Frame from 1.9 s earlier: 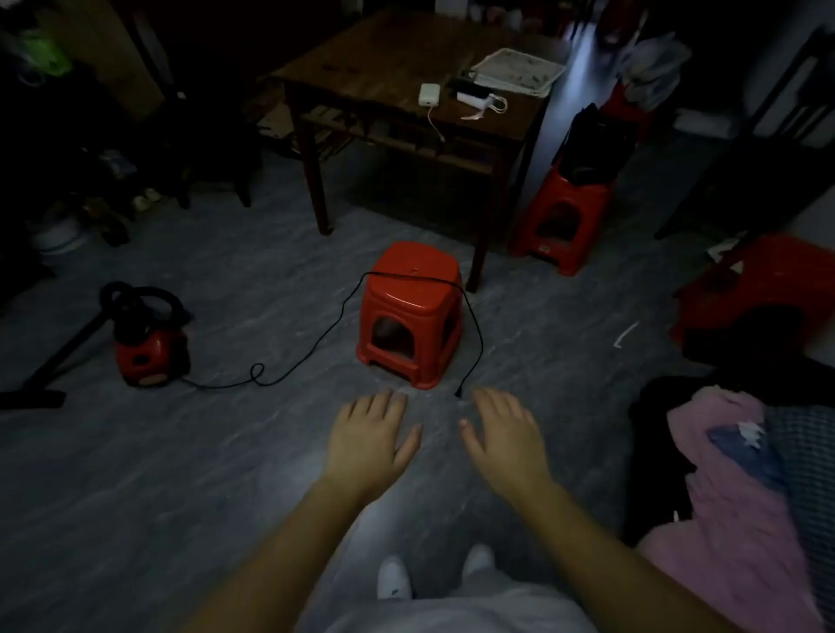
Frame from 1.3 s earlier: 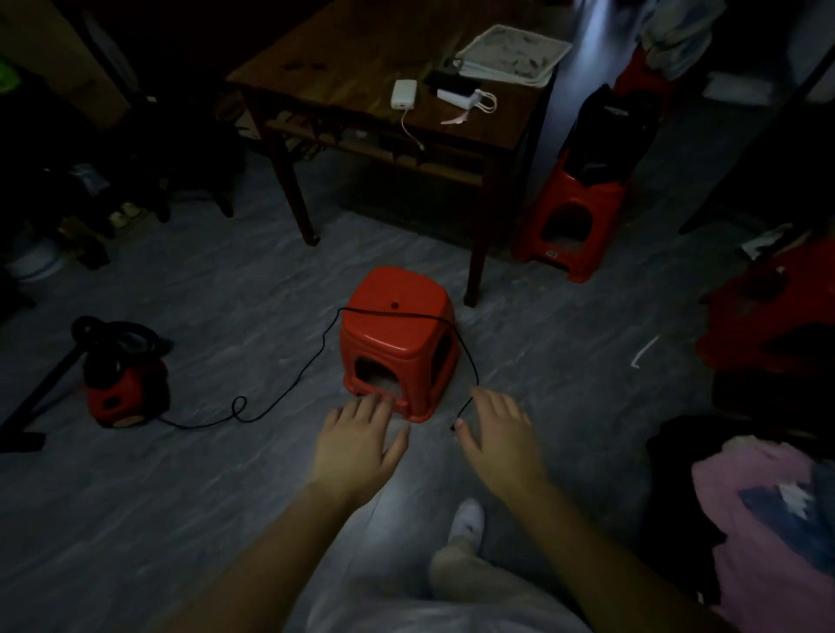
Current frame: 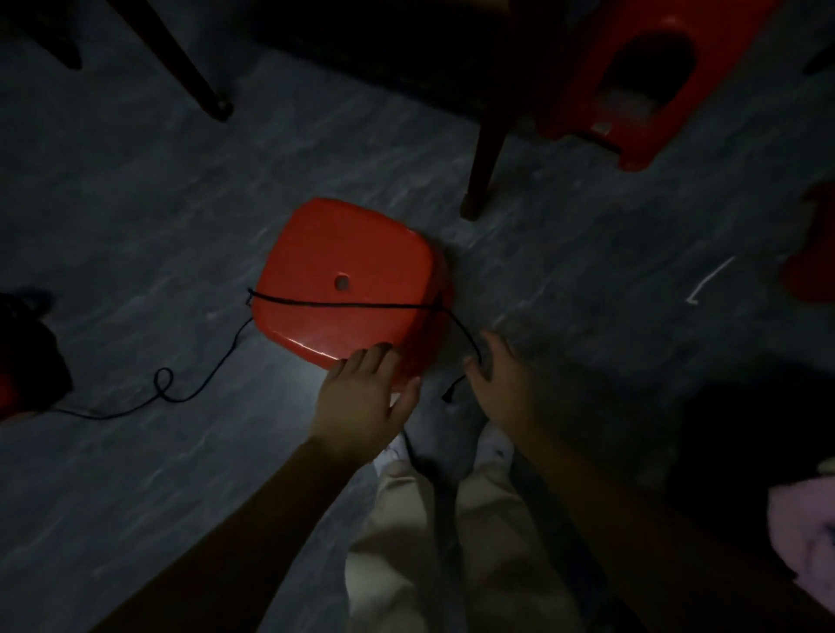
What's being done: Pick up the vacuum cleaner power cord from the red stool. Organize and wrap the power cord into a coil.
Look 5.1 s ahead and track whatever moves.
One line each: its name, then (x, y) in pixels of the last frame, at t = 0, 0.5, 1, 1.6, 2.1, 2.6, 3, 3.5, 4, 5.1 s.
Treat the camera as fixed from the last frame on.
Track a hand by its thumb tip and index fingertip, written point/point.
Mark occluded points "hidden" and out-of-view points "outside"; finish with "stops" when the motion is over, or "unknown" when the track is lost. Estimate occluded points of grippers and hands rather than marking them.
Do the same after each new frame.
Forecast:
black vacuum power cord: (313, 304) (326, 295) (349, 248) (126, 392) outside outside outside outside outside outside
left hand: (413, 379)/(398, 360) (437, 386)/(426, 373) (427, 405)/(413, 387) outside outside outside unknown
right hand: (466, 357)/(482, 331) (461, 355)/(464, 346) (442, 368)/(441, 372) (166, 485)/(115, 458) outside outside outside unknown

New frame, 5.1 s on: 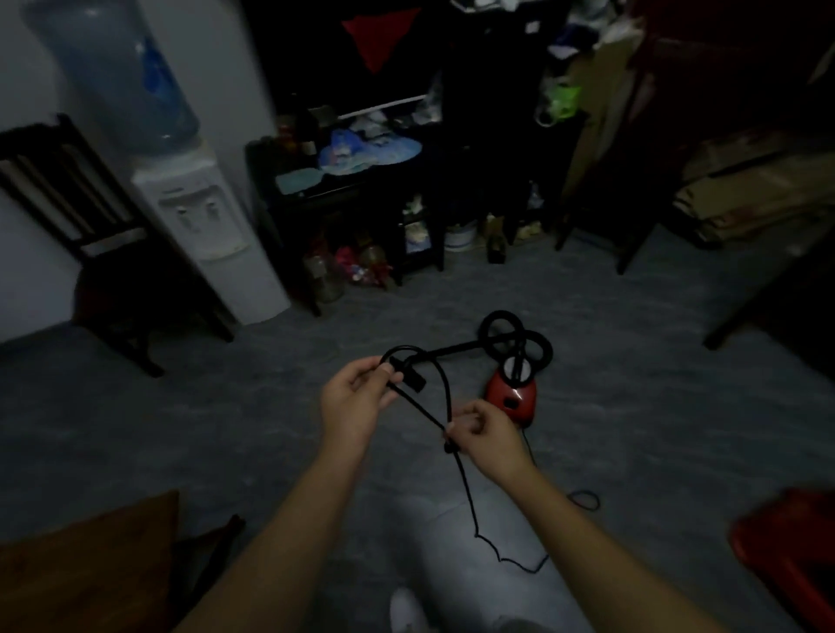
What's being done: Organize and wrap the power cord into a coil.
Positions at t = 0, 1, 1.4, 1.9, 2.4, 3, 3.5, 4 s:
black vacuum power cord: (444, 378) (445, 397) (433, 423) (425, 510) (458, 477) (480, 465) (518, 439) (516, 446)
left hand: (385, 367)/(383, 363) (388, 428)/(390, 427) (377, 430)/(383, 412) (416, 466)/(437, 444) (443, 471)/(438, 470) (457, 458)/(456, 460) (493, 432)/(496, 430) (491, 442)/(499, 438)
right hand: (451, 428)/(455, 421) (465, 440)/(480, 442) (447, 452)/(454, 443) (433, 469)/(432, 465) (465, 488)/(463, 498) (490, 486)/(484, 482) (530, 451)/(525, 449) (522, 452)/(521, 450)

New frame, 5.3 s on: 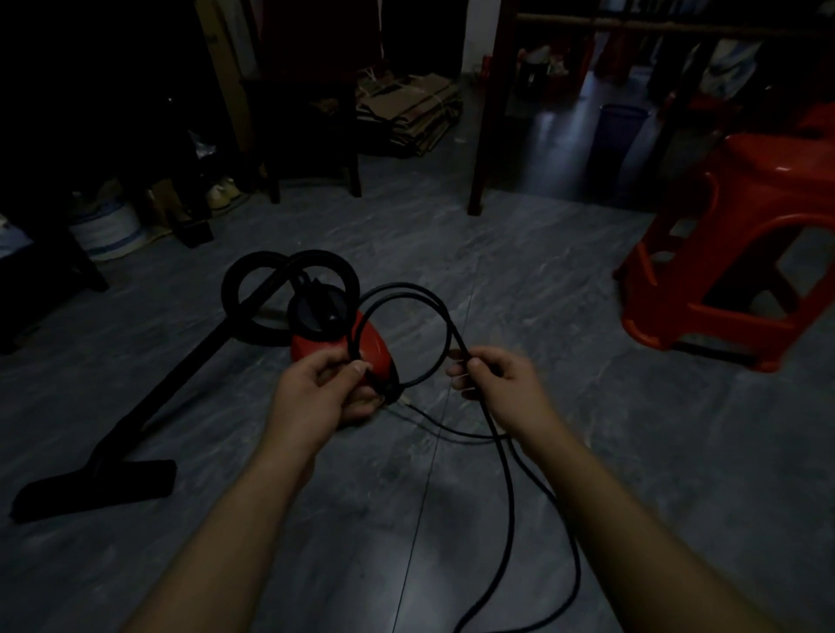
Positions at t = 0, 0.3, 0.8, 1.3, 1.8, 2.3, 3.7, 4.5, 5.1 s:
black vacuum power cord: (437, 307) (438, 310) (427, 311) (410, 303) (382, 305) (407, 312) (408, 310) (415, 353) (399, 338)
left hand: (359, 367)/(361, 355) (362, 375)/(370, 369) (365, 393)/(366, 387) (345, 379)/(349, 372) (317, 363)/(322, 361) (362, 374)/(369, 368) (383, 384)/(377, 391) (397, 396)/(390, 368) (353, 371)/(347, 349)
right hand: (471, 361)/(451, 356) (465, 356)/(460, 349) (456, 357)/(448, 351) (448, 363)/(441, 359) (431, 389)/(427, 389) (424, 372)/(421, 366) (417, 360)/(417, 351) (403, 357)/(402, 367) (398, 388)/(396, 390)

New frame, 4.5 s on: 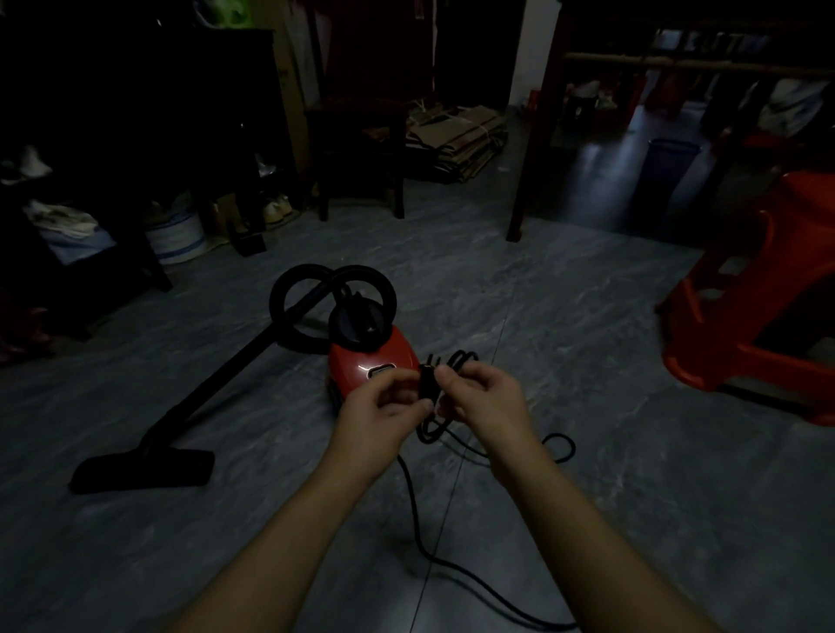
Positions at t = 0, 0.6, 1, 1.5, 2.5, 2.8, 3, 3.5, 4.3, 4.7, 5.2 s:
black vacuum power cord: (450, 365) (435, 350) (427, 352) (417, 463) (429, 489) (436, 490) (442, 472) (441, 473) (421, 480) (422, 469) (453, 439)
left hand: (430, 405)/(425, 377) (390, 378)/(386, 357) (386, 372)/(379, 354) (397, 386)/(397, 363) (419, 404)/(418, 388) (421, 408)/(422, 378) (411, 410)/(409, 394) (405, 415)/(413, 402) (416, 420)/(418, 406) (421, 402)/(420, 390) (418, 378)/(425, 377)
right hand: (439, 368)/(436, 378) (431, 398)/(429, 400) (414, 419)/(409, 417) (439, 389)/(442, 385) (433, 399)/(442, 381) (442, 387)/(452, 374) (454, 379)/(466, 368) (461, 381)/(472, 363) (429, 424)/(423, 416) (436, 405)/(432, 401) (489, 365)/(489, 364)

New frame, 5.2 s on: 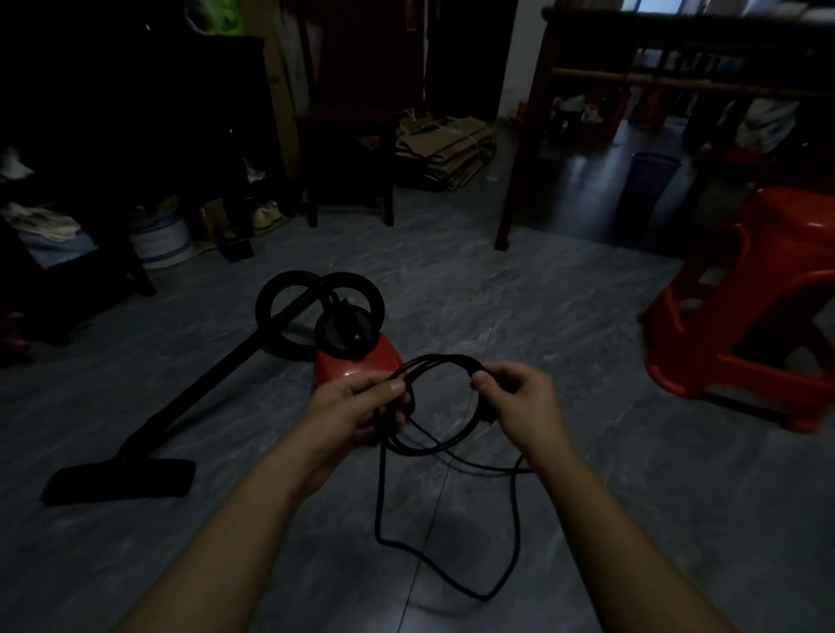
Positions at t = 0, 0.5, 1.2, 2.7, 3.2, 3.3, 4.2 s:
black vacuum power cord: (437, 448) (427, 456) (416, 481) (421, 475) (417, 482) (415, 486) (413, 496)
left hand: (402, 387)/(409, 385) (392, 395)/(398, 379) (407, 412)/(410, 395) (396, 409)/(399, 386) (399, 412)/(405, 394) (402, 414)/(408, 395) (394, 409)/(398, 396)
right hand: (474, 374)/(473, 373) (464, 392)/(462, 388) (422, 415)/(419, 416) (446, 394)/(443, 377) (436, 406)/(429, 403) (432, 414)/(426, 401) (437, 409)/(425, 412)

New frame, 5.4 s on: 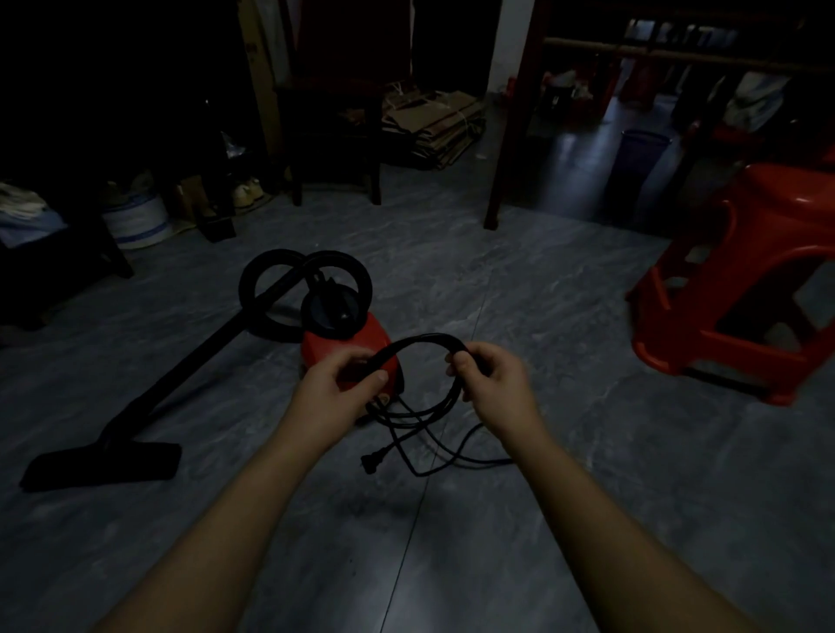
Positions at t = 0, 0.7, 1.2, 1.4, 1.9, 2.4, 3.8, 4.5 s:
black vacuum power cord: (424, 416) (420, 395) (418, 388) (423, 380) (435, 376) (423, 409) (457, 417) (550, 435)
left hand: (382, 373)/(380, 358) (378, 370)/(380, 358) (380, 381)/(364, 351) (389, 390)/(373, 365) (397, 378)/(359, 345) (382, 361)/(370, 336) (425, 370)/(420, 357) (531, 382)/(520, 375)
right hand: (459, 351)/(448, 358) (463, 344)/(448, 349) (463, 343)/(449, 349) (471, 341)/(457, 346) (485, 340)/(469, 347) (464, 358)/(450, 371) (502, 360)/(485, 359) (612, 378)/(592, 376)

